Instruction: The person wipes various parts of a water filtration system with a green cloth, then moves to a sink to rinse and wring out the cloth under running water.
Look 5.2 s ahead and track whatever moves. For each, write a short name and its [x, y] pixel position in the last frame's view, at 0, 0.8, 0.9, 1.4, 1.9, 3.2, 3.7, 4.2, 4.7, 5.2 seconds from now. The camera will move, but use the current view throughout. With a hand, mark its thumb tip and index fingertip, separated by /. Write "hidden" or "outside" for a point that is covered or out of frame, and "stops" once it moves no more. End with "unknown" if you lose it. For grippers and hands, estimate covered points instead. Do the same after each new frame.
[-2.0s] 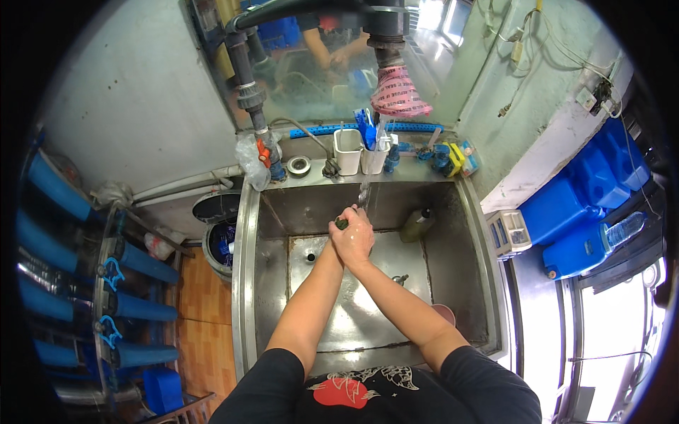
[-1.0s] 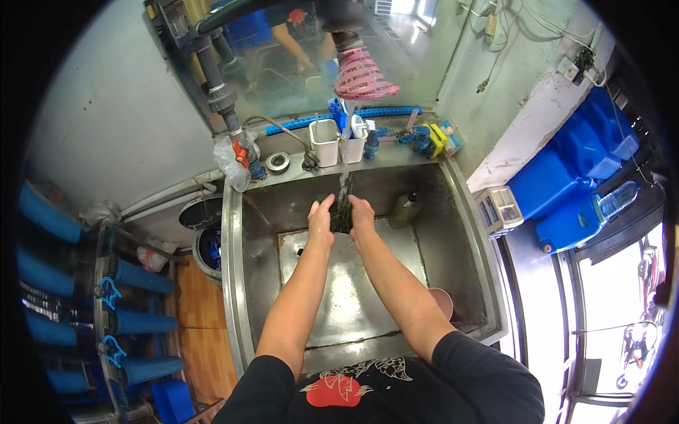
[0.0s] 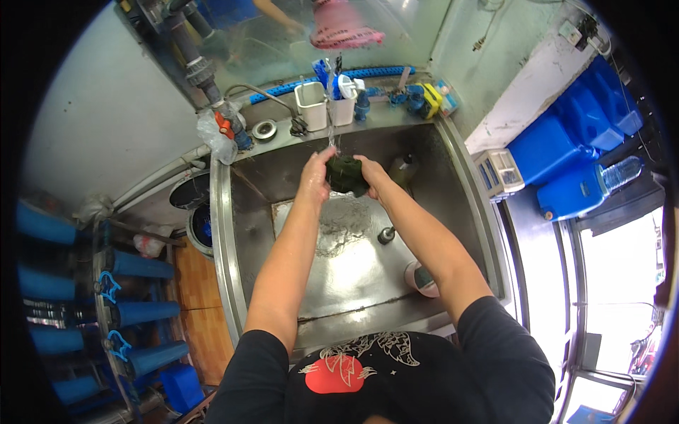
dark green cloth: [346, 175] [342, 185] [347, 179] [351, 188] [331, 193] [317, 163] [339, 173] [331, 187] [342, 185] [342, 198]
left hand: [332, 151]/[329, 152] [334, 161]/[339, 163] [334, 159]/[338, 161] [355, 148]/[357, 147] [322, 168]/[334, 168] [322, 151]/[334, 153] [331, 152]/[336, 157] [325, 176]/[321, 159] [332, 175]/[340, 153] [322, 167]/[320, 158]
right hand: [352, 155]/[346, 163] [343, 157]/[345, 163] [353, 159]/[351, 164] [353, 188]/[348, 193] [330, 171]/[334, 168] [320, 156]/[327, 152] [345, 166]/[350, 161] [348, 182]/[345, 172] [339, 174]/[334, 154] [336, 174]/[345, 160]

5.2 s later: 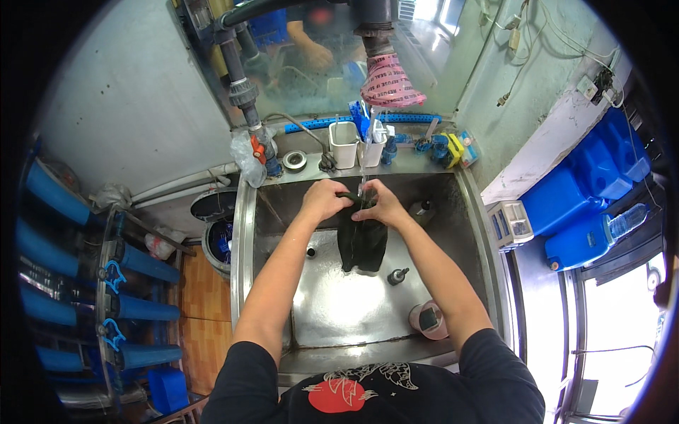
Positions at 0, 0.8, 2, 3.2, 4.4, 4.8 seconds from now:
dark green cloth: [361, 236] [376, 223] [355, 197] [350, 190] hidden [335, 207]
left hand: [346, 205]/[345, 196] [367, 210]/[365, 200] [370, 199]/[362, 195] [334, 173]/[338, 170] [365, 258]/[369, 254] [341, 189]/[348, 203]
right hand: [358, 214]/[368, 201] [384, 202]/[382, 209] [369, 177]/[351, 184] [370, 175]/[369, 166] [324, 275]/[326, 277] [346, 202]/[346, 199]

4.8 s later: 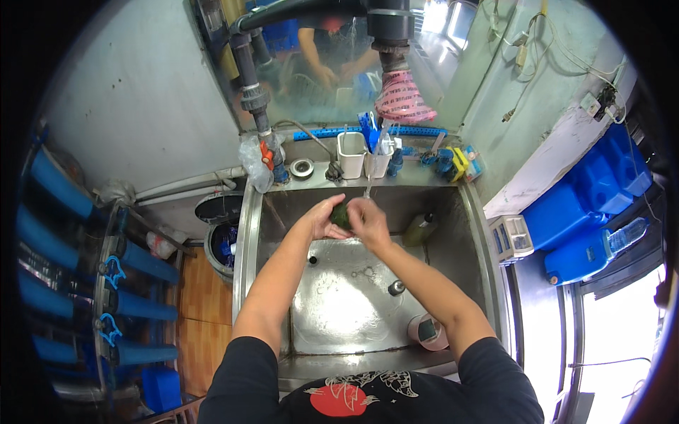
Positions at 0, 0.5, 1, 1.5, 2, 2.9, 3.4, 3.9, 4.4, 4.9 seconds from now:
dark green cloth: [341, 216] [349, 224] [354, 218] [368, 236] [361, 222] [356, 228] [367, 206] [358, 202] [373, 226] [357, 227]
left hand: [346, 199]/[353, 213] [358, 200]/[355, 188] [341, 227]/[335, 214] [357, 205]/[352, 204] [355, 191]/[352, 194] [344, 192]/[350, 192] [343, 232]/[348, 228] [352, 203]/[368, 204] [374, 200]/[368, 201] [345, 206]/[358, 213]
right hand: [351, 212]/[352, 209] [361, 213]/[352, 209] [370, 192]/[362, 190] [354, 212]/[355, 202] [378, 214]/[371, 214] [345, 198]/[362, 194] [363, 161]/[364, 158] [353, 205]/[359, 203] [375, 206]/[363, 212] [362, 205]/[361, 205]

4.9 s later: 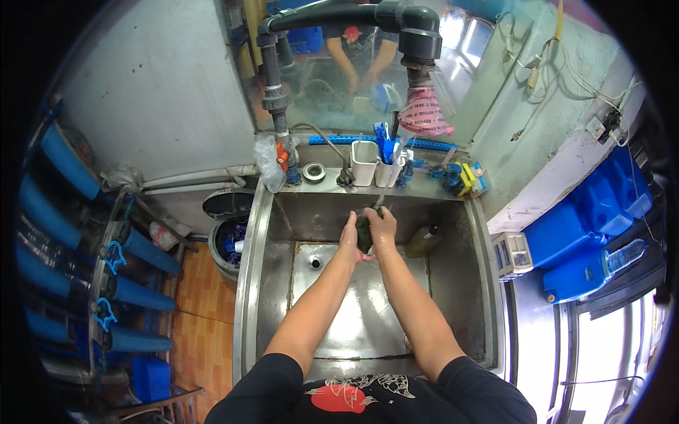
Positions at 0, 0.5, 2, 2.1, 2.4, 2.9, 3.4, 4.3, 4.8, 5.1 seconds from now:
dark green cloth: [364, 233] [369, 201] [394, 235] [391, 235] [388, 224] [364, 202] [380, 208] [372, 201] hidden hidden
left hand: [354, 213]/[366, 220] [363, 206]/[368, 208] [379, 227]/[377, 216] [379, 223]/[377, 212] [387, 228]/[393, 216] [345, 183]/[361, 180] [399, 217]/[391, 203] [362, 182]/[376, 183] [381, 169]/[394, 172] [403, 189]/[404, 196]
right hand: [371, 212]/[370, 212] [364, 200]/[371, 200] [405, 224]/[405, 225] [401, 229]/[401, 233] [400, 208]/[377, 211] [379, 190]/[382, 188] [392, 180]/[375, 179] [379, 167]/[382, 166] [372, 189]/[366, 187] [358, 236]/[360, 233]

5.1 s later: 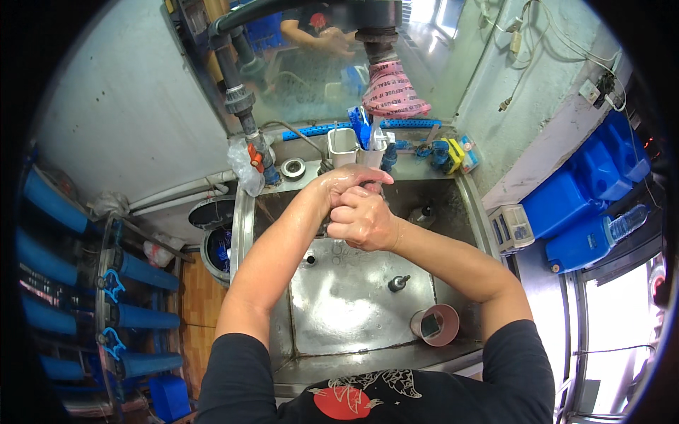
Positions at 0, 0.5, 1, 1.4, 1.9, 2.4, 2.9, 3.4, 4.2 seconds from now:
dark green cloth: hidden hidden hidden [354, 186] [386, 186] [345, 179] [384, 171] [345, 169] [357, 180]
left hand: [386, 176]/[388, 183] [383, 178]/[387, 178] [377, 175]/[376, 177] [339, 164]/[363, 167] [398, 192]/[392, 178] [326, 161]/[334, 162] [393, 179]/[387, 156] [326, 161]/[326, 163] [391, 202]/[392, 190]
right hand: [343, 234]/[344, 232] [347, 223]/[347, 217] [326, 221]/[324, 217] [364, 157]/[355, 161] [370, 175]/[351, 175] [347, 136]/[350, 156] [380, 164]/[360, 162] [347, 141]/[362, 142] [374, 155]/[348, 160]

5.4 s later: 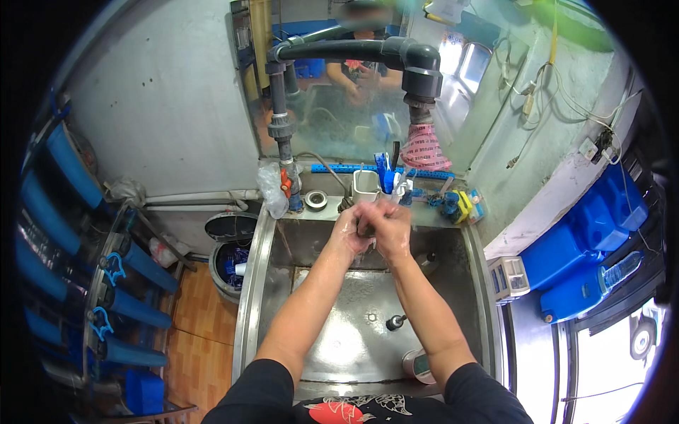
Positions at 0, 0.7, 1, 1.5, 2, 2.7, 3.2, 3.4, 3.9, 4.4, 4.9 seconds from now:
dark green cloth: [366, 228] [359, 287] [356, 307] [352, 335] [338, 343] [364, 282] [356, 281] [343, 287] [346, 307] [348, 324] [351, 338]
left hand: [360, 198]/[373, 202] [372, 321]/[373, 323] [360, 355]/[359, 351] [359, 304]/[354, 304] [289, 173]/[289, 188] [336, 250]/[361, 253] [341, 276]/[343, 265] [343, 263]/[347, 256] [365, 344]/[375, 338] [364, 365]/[365, 357] [355, 318]/[362, 334]
right hand: [362, 206]/[367, 222] [338, 354]/[339, 351] [329, 371]/[328, 370] [330, 355]/[331, 353] [331, 344]/[341, 344] [392, 252]/[393, 256] [373, 262]/[375, 256] [339, 301]/[333, 293] [333, 370]/[336, 365] [335, 378]/[334, 376] [348, 341]/[353, 327]

